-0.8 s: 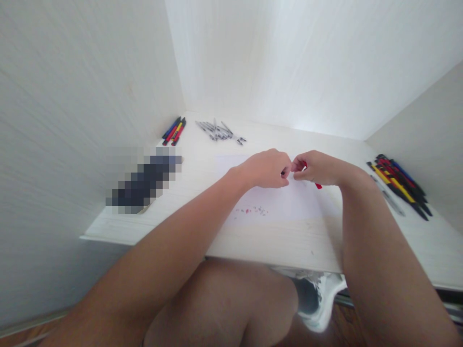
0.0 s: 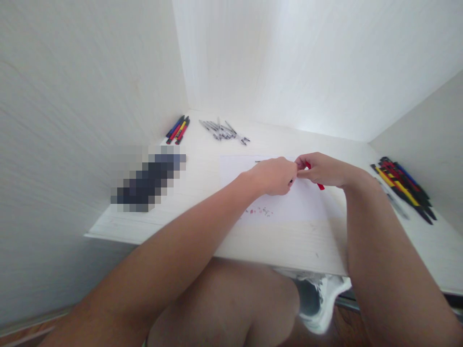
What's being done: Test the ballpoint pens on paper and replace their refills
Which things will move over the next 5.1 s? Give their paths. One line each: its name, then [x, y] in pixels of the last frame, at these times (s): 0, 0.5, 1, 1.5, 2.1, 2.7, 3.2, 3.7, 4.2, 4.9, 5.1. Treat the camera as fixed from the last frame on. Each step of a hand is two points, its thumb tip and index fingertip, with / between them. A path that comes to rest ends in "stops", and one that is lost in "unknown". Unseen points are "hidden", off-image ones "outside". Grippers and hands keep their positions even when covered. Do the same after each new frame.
red pen barrel: [315, 176] [315, 176] [316, 176] [317, 175] [316, 175] [316, 176] [318, 173] [323, 169] [322, 166] stops
black pen grip section: [291, 181] [292, 181] [294, 181] [294, 181] [292, 181] [294, 171] [296, 161] [294, 152] stops
left hand: [283, 184]/[285, 190] [283, 184]/[287, 188] [280, 182]/[289, 186] [286, 186]/[285, 190] [285, 185]/[284, 186] [286, 184]/[283, 186] [294, 163]/[298, 165] [296, 151]/[299, 157] stops
right hand: [296, 179]/[297, 178] [297, 177]/[296, 177] [289, 169]/[294, 176] [291, 165]/[289, 169] [291, 166]/[290, 171] [290, 165]/[290, 171] [292, 164]/[296, 167] [299, 157]/[302, 158] [300, 151]/[305, 155] [299, 152]/[301, 155] [301, 150]/[306, 154]

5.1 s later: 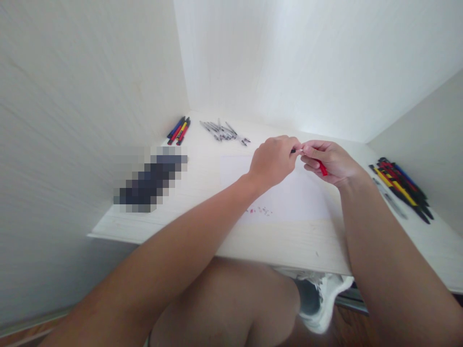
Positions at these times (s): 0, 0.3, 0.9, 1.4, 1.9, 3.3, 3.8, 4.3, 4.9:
red pen barrel: [320, 166] [319, 166] [319, 167] [319, 167] [315, 160] [304, 156] [300, 151] [301, 154] [302, 157]
black pen grip section: [293, 150] [293, 150] [292, 150] [292, 149] [292, 150] [292, 154] [291, 150] [288, 146] [285, 146]
right hand: [301, 151]/[306, 155] [300, 151]/[306, 157] [299, 151]/[304, 155] [298, 152]/[306, 155] [304, 135]/[303, 149] [296, 145]/[295, 143] [297, 137]/[293, 148] [301, 153]/[301, 158] [301, 152]/[299, 161]

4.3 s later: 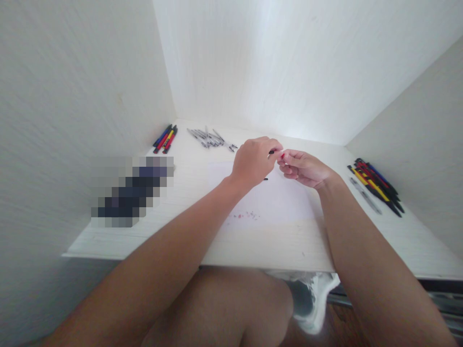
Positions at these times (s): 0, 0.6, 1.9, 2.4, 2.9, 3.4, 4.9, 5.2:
red pen barrel: [284, 158] [285, 161] [296, 148] [296, 151] [302, 151] [303, 152] [285, 158] [284, 159]
black pen grip section: [271, 151] [268, 151] hidden hidden [251, 154] [251, 154] hidden [236, 137]
thin black pen refill: hidden hidden [255, 167] [263, 157] [264, 155] [264, 155] hidden [252, 130]
left hand: [277, 151]/[280, 154] [280, 151]/[283, 152] [244, 165]/[245, 167] [249, 159]/[250, 163] stops
right hand: [283, 157]/[284, 162] [283, 157]/[283, 165] [295, 136]/[290, 146] [289, 140]/[291, 151] [280, 151]/[299, 156] [281, 155]/[300, 157] [271, 151]/[282, 168] [270, 152]/[281, 168]

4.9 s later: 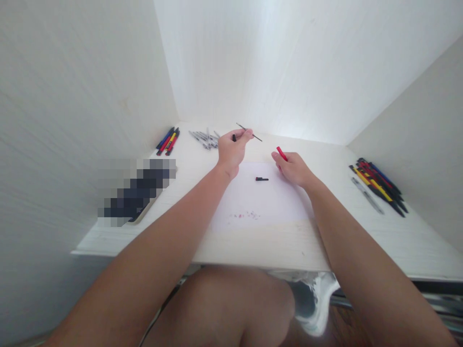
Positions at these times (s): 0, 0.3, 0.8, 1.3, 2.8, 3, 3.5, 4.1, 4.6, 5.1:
black pen grip section: hidden [236, 138] [243, 140] [246, 141] [254, 148] [253, 147] [255, 148] [255, 150] [254, 148] [253, 142]
thin black pen refill: hidden [251, 132] [259, 135] [263, 139] [270, 148] [270, 148] [270, 148] [269, 148] [273, 147] [276, 146]

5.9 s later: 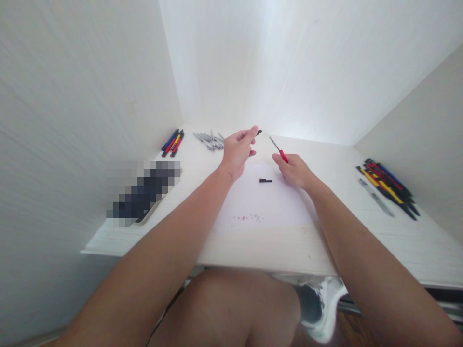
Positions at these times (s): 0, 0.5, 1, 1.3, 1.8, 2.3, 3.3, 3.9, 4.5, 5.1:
black pen grip section: [257, 134] [251, 138] [253, 140] [254, 141] [263, 144] [269, 147] stops
left hand: [257, 126]/[257, 135] [254, 130]/[256, 141] [257, 132]/[258, 141] [259, 133]/[259, 142] [269, 143]/[264, 143] [269, 143]/[272, 139] [271, 140]/[271, 148] [271, 141]/[272, 149] [274, 137]/[275, 146] [273, 141]/[273, 143]

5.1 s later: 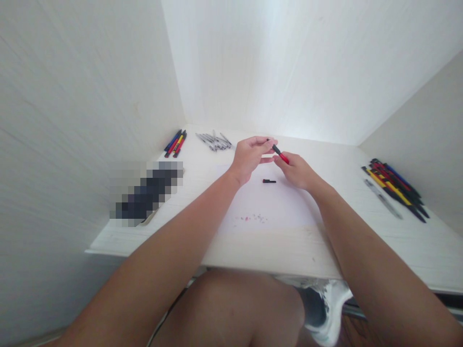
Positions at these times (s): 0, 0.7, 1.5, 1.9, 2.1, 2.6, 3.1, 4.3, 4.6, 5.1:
left hand: [276, 141]/[276, 143] [276, 138]/[269, 143] [272, 139]/[267, 146] [274, 140]/[268, 147] [273, 139]/[267, 151] [269, 143]/[268, 146] [271, 139]/[265, 148] stops

